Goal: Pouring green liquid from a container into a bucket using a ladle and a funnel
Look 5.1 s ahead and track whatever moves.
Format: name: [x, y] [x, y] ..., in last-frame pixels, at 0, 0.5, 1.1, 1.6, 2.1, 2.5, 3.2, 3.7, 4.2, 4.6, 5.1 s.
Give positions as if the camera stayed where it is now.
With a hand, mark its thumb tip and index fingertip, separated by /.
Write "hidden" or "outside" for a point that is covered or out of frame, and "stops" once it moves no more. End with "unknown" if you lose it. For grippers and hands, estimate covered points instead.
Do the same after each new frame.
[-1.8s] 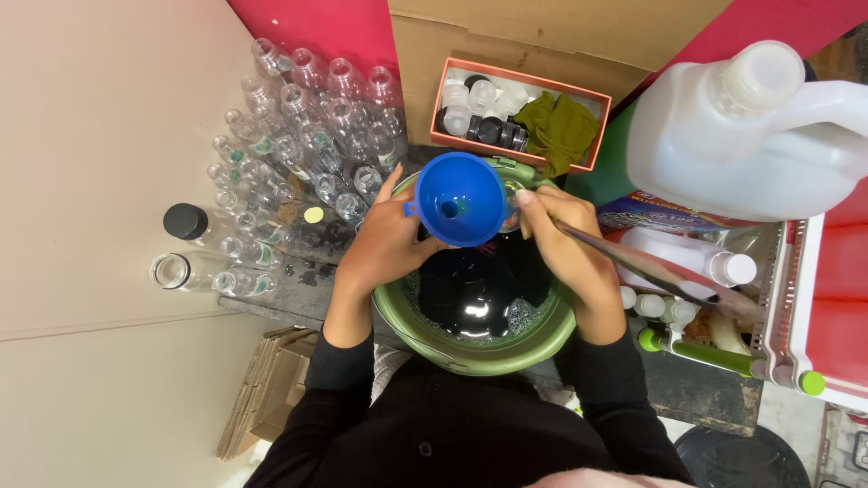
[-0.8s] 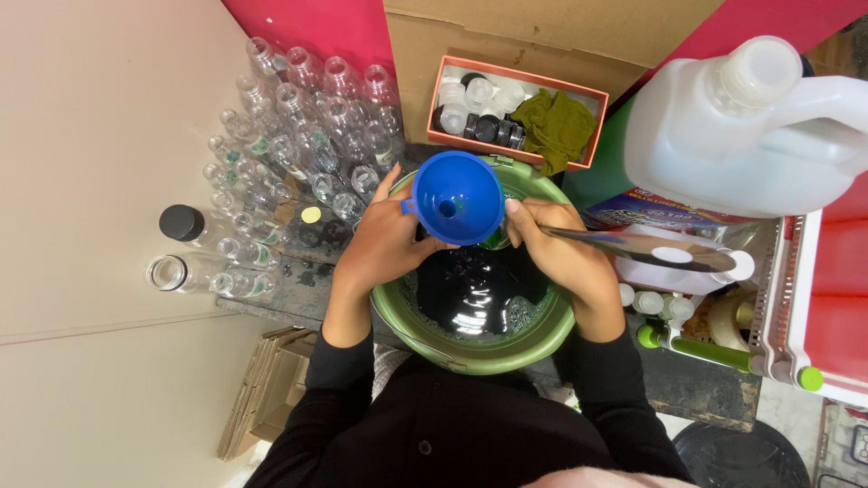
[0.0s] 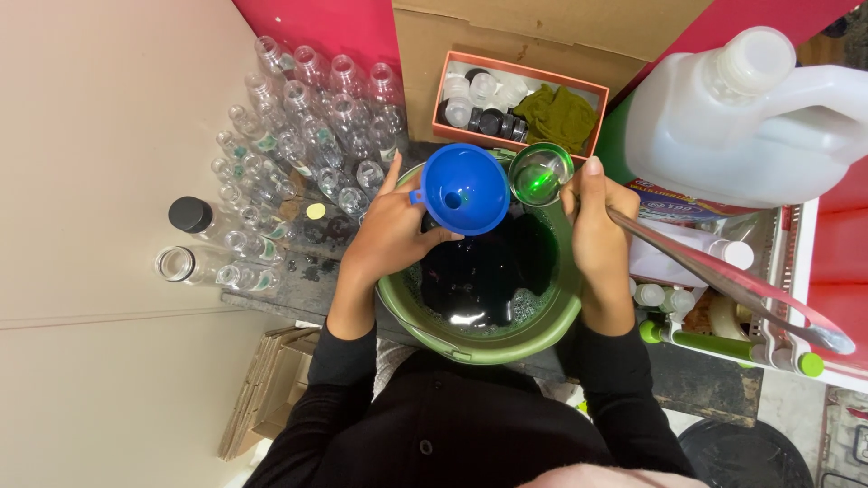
long-handled metal ladle: [637, 230] [647, 232] [583, 251] [572, 249] [608, 242] [603, 241] [561, 238] [567, 235] [567, 231] [556, 238] [564, 244]
right hand: [594, 158]/[567, 217] [587, 149]/[560, 213] [537, 174]/[517, 223] [535, 185]/[508, 213] [622, 213]/[544, 184] [551, 168]/[553, 203] [501, 208]/[513, 235] [502, 197]/[516, 227] [502, 195]/[510, 224] [495, 204]/[508, 229] [502, 201]/[518, 224]

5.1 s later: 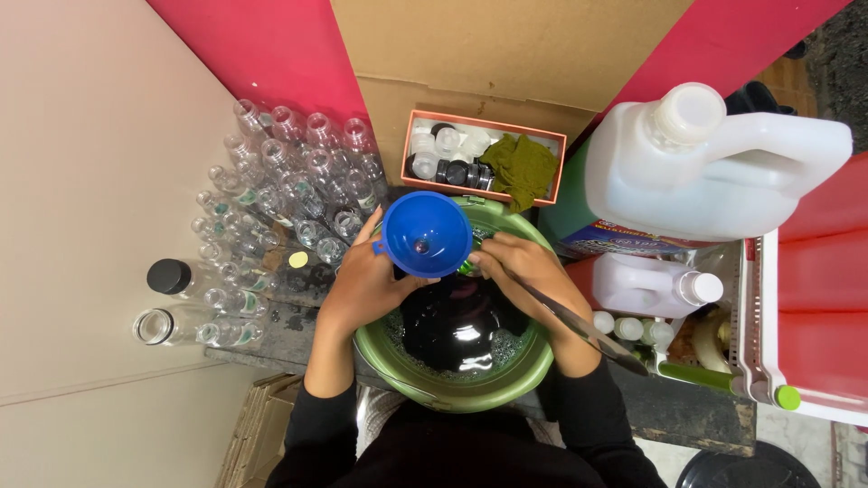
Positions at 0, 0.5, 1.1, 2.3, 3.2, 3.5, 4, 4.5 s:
long-handled metal ladle: [536, 294] [546, 289] [527, 297] [538, 287] [534, 299] [543, 289] [551, 286] [607, 278]
left hand: [441, 279]/[429, 248] [439, 280]/[430, 242] [439, 279]/[427, 244] [443, 279]/[433, 239] [439, 280]/[427, 247] [439, 281]/[427, 244] [441, 290]/[428, 250] [444, 297]/[430, 252]
right hand: [473, 255]/[490, 276] [471, 254]/[483, 276] [468, 262]/[485, 278] [475, 254]/[485, 274] [464, 270]/[481, 287] [474, 252]/[485, 278] [474, 257]/[491, 288] [551, 211]/[533, 257]

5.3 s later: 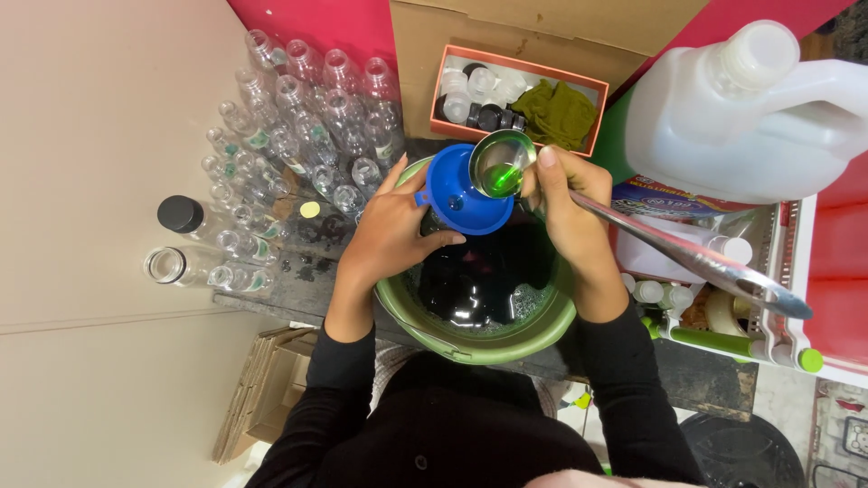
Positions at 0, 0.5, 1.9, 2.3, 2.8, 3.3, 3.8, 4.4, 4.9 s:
blue plastic funnel: [465, 194] [466, 197] [453, 179] [454, 178] [459, 187] [468, 191] [483, 227] [492, 219] [481, 212]
long-handled metal ladle: [610, 217] [595, 230] [565, 234] [562, 231] [598, 209] [619, 207] [623, 209] [587, 263] [559, 280]
left hand: [469, 245]/[460, 180] [467, 246]/[457, 175] [467, 228]/[452, 196] [465, 230]/[451, 196] [466, 238]/[452, 195] [465, 245]/[455, 187] [463, 261]/[465, 213] [466, 266]/[460, 220] [470, 269]/[463, 219]
right hand: [541, 145]/[520, 193] [542, 161]/[518, 200] [499, 206]/[526, 229] [489, 229]/[517, 250] [509, 214]/[537, 253] [517, 219]/[556, 269] [542, 176]/[561, 239] [528, 194]/[528, 245] [504, 262]/[512, 244]

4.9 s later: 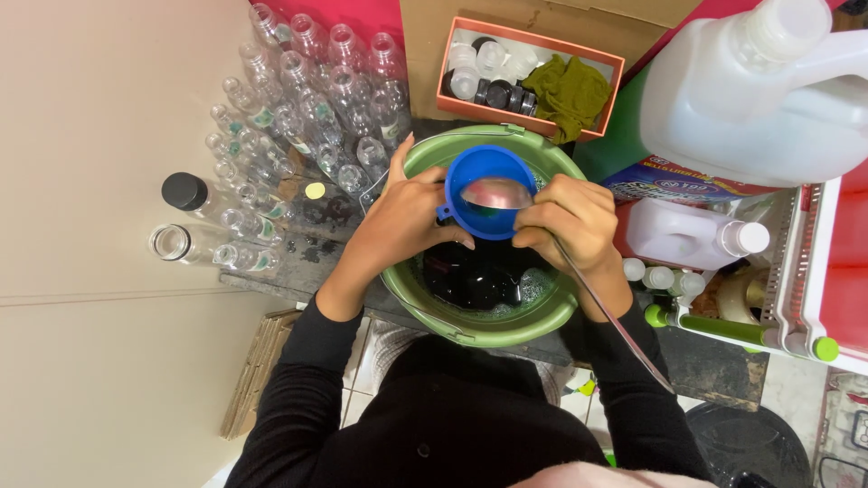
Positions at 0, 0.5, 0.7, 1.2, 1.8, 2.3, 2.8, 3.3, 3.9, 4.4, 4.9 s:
blue plastic funnel: [488, 191] [480, 183] [457, 174] [470, 185] [470, 182] [483, 176] [496, 194] [495, 194] [494, 197] [498, 212] [500, 202]
long-handled metal ladle: [567, 259] [622, 236] [600, 246] [589, 254] [586, 250] [602, 257] [587, 250] [580, 247] [619, 200] [606, 231] [615, 229]
left hand: [476, 249]/[470, 198] [464, 225]/[465, 167] [471, 221]/[456, 159] [464, 220]/[459, 158] [462, 220]/[461, 159] [470, 239]/[467, 170] [468, 240]/[466, 184] stops
right hand: [510, 240]/[519, 222] [594, 169]/[568, 147] [547, 175]/[513, 162] [512, 204]/[506, 186] [503, 200]/[502, 168] [587, 217]/[565, 196] [555, 228]/[533, 215] [527, 213]/[529, 221] [601, 161]/[562, 205] [553, 192]/[542, 239] [598, 189]/[559, 218]

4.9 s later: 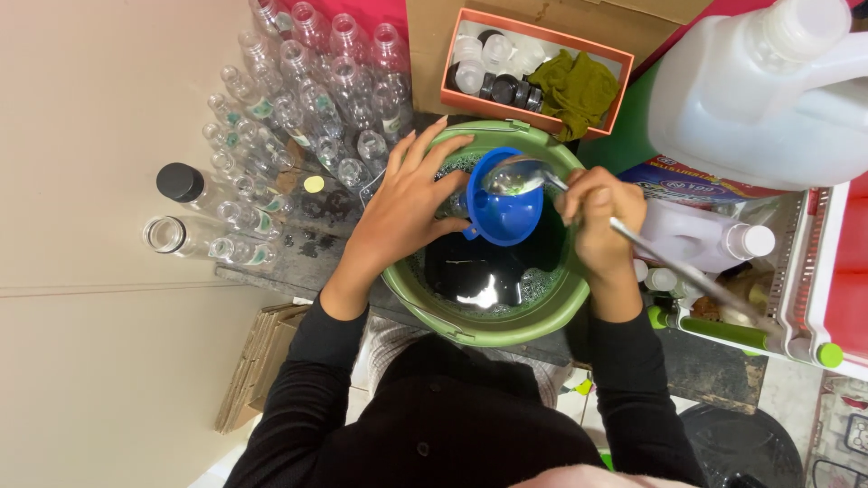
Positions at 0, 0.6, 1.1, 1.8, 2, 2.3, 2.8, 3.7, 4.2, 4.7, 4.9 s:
blue plastic funnel: [503, 199] [499, 199] [446, 151] [469, 137] [472, 145] [463, 168] [471, 163] stops
long-handled metal ladle: [621, 229] [646, 208] [616, 223] [577, 230] [565, 229] [565, 233] [568, 244] [567, 247] [579, 240] [586, 238] [574, 240]
small clear bottle: [454, 206] [447, 204] [445, 201] [441, 198] [440, 197] [438, 201] stops
left hand: [464, 233]/[464, 185] [462, 224]/[463, 182] [468, 205]/[453, 165] [470, 201]/[465, 147] [476, 212]/[466, 151] [471, 206]/[467, 170] [473, 215]/[467, 162] stops
right hand: [605, 188]/[563, 216] [640, 171]/[595, 233] [547, 179]/[568, 233] [510, 199]/[530, 235] [506, 191]/[518, 218] [497, 204]/[512, 251] [510, 189]/[521, 221] [499, 206]/[513, 241] [517, 188]/[519, 216] [524, 182]/[518, 214] [509, 190]/[516, 219]

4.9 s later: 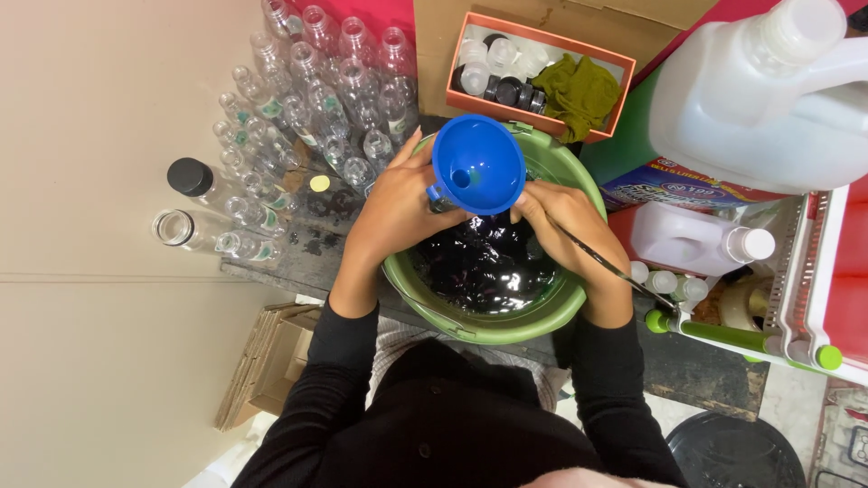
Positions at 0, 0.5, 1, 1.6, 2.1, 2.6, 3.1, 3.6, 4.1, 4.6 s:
long-handled metal ladle: [575, 241] [571, 239] [567, 235] [572, 234] [585, 217] [589, 230] [582, 224] [626, 210] [659, 197] [643, 195]
right hand: [512, 191]/[518, 220] [501, 195]/[517, 225] [500, 193]/[518, 225] [504, 189]/[516, 221] [543, 170]/[515, 201] [542, 174]/[515, 204] [523, 181]/[531, 214] [581, 151]/[563, 197] [629, 131]/[603, 188] [605, 124]/[580, 189]

